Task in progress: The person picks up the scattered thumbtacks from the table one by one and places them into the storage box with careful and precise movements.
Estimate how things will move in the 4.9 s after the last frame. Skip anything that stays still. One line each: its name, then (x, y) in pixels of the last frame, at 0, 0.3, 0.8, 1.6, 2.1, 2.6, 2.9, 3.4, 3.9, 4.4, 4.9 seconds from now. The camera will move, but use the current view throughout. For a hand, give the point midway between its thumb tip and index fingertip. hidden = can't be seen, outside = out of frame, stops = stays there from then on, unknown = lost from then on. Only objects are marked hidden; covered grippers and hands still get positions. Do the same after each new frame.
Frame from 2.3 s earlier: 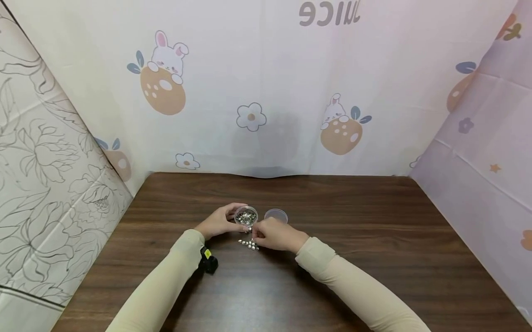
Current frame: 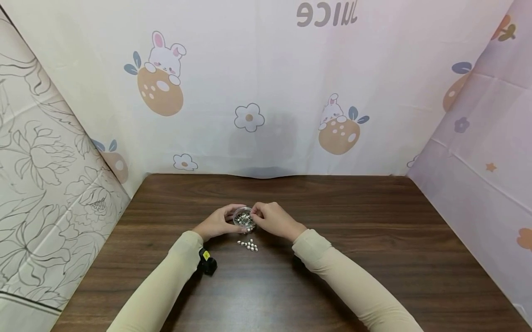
silver thumbtack: (251, 240) (251, 240) (251, 240) (250, 239) (254, 235) (256, 223) (254, 216) (252, 218) hidden hidden hidden
right hand: (259, 218) (259, 226) (258, 239) (260, 241) (263, 238) (263, 227) (262, 219) (261, 221) (262, 232) (264, 247) (265, 249)

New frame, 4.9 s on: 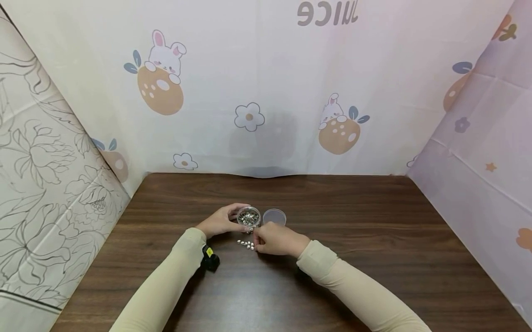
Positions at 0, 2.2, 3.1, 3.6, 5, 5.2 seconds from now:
silver thumbtack: (255, 244) (251, 214) hidden hidden hidden hidden
silver thumbtack: (256, 248) (256, 248) (254, 245) (255, 245) (254, 235) (253, 225)
right hand: (265, 249) (260, 217) (263, 246) (264, 245) (262, 238) (260, 231)

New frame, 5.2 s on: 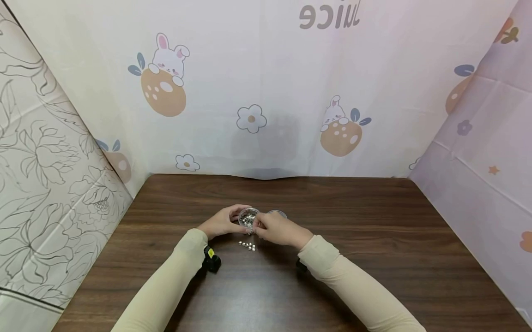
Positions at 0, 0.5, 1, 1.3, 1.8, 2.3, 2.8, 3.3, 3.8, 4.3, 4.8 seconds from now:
silver thumbtack: (254, 226) (251, 214) hidden hidden hidden hidden hidden hidden hidden hidden hidden
silver thumbtack: (254, 245) (254, 245) (254, 245) (254, 245) (253, 245) (254, 244) (254, 239) (253, 223) (253, 217) (254, 219) hidden
right hand: (262, 232) (260, 217) unknown

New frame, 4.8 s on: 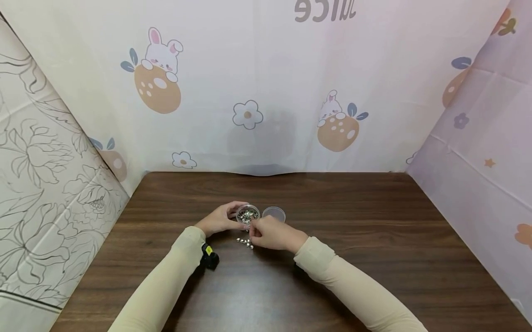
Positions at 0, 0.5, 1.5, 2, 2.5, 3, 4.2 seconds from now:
silver thumbtack: (252, 247) (249, 245) (250, 243) (250, 238) (248, 223) (248, 213) hidden
right hand: (260, 240) (258, 247) (260, 244) (260, 241) (257, 226) (257, 217) (256, 229)

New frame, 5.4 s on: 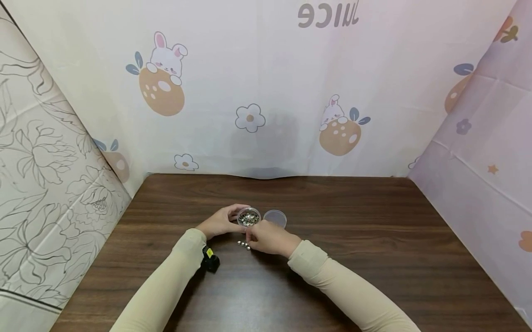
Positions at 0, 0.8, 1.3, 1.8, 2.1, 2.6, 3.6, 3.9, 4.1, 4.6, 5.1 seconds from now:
silver thumbtack: (248, 242) (250, 220) (250, 218) hidden hidden hidden hidden hidden hidden hidden hidden
silver thumbtack: (249, 247) (249, 247) (249, 247) (249, 247) (249, 247) (247, 247) (247, 235) (250, 222) (252, 220) (251, 221) hidden
right hand: (256, 245) (259, 223) (259, 221) (256, 236) (255, 244) (256, 251) (254, 236) (259, 224) (261, 221) (260, 223) (255, 239)

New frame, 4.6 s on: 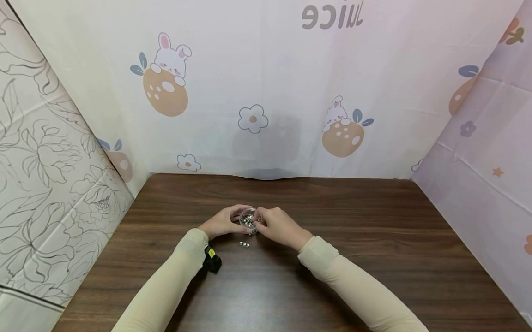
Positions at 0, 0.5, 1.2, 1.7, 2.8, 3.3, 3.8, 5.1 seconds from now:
silver thumbtack: (248, 245) (248, 245) (247, 244) (247, 245) (251, 218) (252, 219) hidden hidden
right hand: (262, 224) (257, 239) (256, 248) (255, 248) (260, 221) (261, 222) (257, 235) (255, 243)

